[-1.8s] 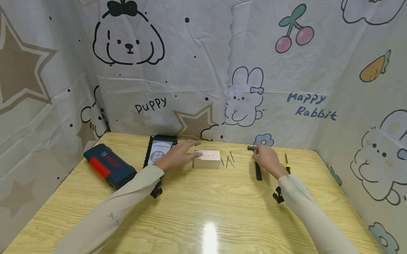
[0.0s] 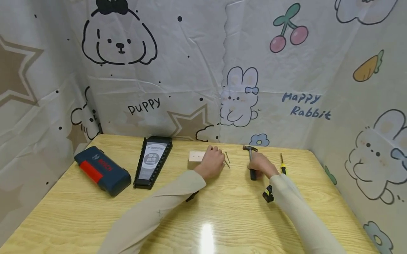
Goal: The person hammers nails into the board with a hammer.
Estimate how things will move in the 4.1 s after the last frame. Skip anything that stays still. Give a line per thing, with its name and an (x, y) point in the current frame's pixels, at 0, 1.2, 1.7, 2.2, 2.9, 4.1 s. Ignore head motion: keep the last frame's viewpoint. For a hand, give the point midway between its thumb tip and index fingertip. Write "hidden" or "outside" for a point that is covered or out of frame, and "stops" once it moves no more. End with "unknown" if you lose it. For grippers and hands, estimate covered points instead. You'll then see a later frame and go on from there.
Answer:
claw hammer with black handle: (251, 160) (252, 160) (252, 159) (253, 158) (251, 153) (241, 144)
metal nail: hidden hidden (227, 149) (214, 143) (195, 149) (194, 151)
metal nail: (227, 165) (230, 164) (232, 175) stops
left hand: (222, 161) (220, 156) (225, 151) (218, 141) (199, 142) (196, 146)
right hand: (249, 165) (249, 164) (250, 165) (249, 162) (253, 158) (243, 148)

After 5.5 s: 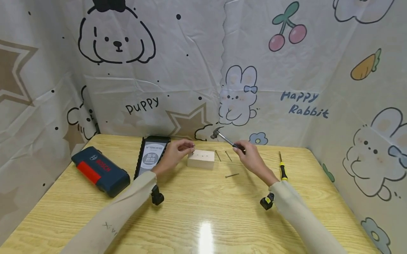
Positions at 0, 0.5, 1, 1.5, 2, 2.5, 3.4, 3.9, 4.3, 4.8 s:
claw hammer with black handle: (228, 141) (222, 141) (215, 137) (212, 140) (210, 143) (217, 130) (209, 144) (210, 141) (215, 136) (209, 143)
right hand: (232, 147) (226, 147) (220, 144) (219, 147) (217, 148) (220, 137) (216, 148) (217, 145) (218, 142) (216, 148)

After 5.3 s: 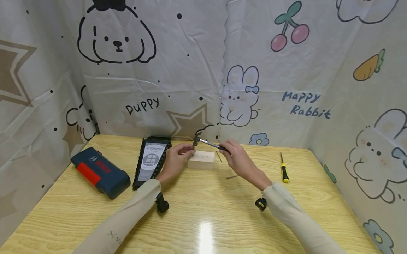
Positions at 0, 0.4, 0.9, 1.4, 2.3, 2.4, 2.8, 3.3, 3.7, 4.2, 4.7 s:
claw hammer with black handle: (211, 144) (216, 134) (212, 142) (210, 144) (213, 136) (210, 146) (210, 145) (209, 145) (217, 133) (217, 141) (231, 145)
right hand: (218, 149) (222, 139) (218, 147) (218, 149) (219, 143) (218, 149) (217, 148) (216, 149) (220, 139) (221, 148) (235, 152)

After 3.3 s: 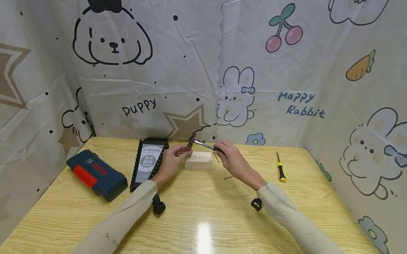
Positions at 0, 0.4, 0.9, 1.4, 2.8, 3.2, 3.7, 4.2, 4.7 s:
claw hammer with black handle: (206, 145) (214, 133) (214, 142) (228, 145) (243, 149) (243, 150) (242, 150) (240, 149) (236, 149)
metal nail: (228, 178) (228, 178) (228, 178) (228, 178) (234, 177) (232, 179) (222, 173) (199, 151) (195, 153)
left hand: (191, 150) (192, 150) (192, 150) (193, 148) (228, 178) (226, 177) (219, 168) (199, 149) (195, 150)
right hand: (213, 150) (217, 139) (219, 148) (232, 152) (245, 153) (246, 154) (245, 154) (245, 153) (240, 153)

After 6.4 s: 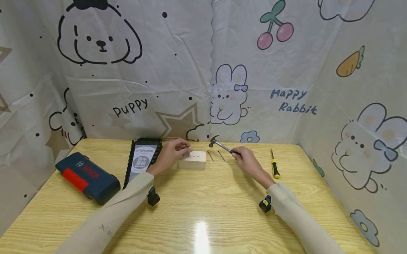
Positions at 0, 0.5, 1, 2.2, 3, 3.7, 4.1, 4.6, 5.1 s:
claw hammer with black handle: (225, 148) (225, 145) (215, 143) (208, 134) (205, 144) (207, 140) (207, 144) stops
right hand: (230, 153) (229, 150) (219, 148) (212, 142) (211, 148) (214, 144) (214, 147) stops

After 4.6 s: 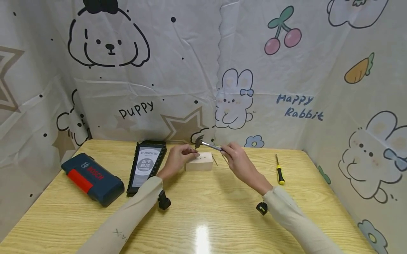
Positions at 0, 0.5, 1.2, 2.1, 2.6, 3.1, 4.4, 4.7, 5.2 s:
claw hammer with black handle: (212, 147) (211, 148) (211, 147) (234, 144) (239, 146) (246, 146) (243, 144) stops
left hand: (197, 154) (197, 154) (197, 154) (200, 153) (212, 151) (215, 160) (216, 161) (217, 161) (222, 162)
right hand: (219, 151) (218, 151) (219, 150) (239, 149) (243, 150) (250, 151) (248, 149) stops

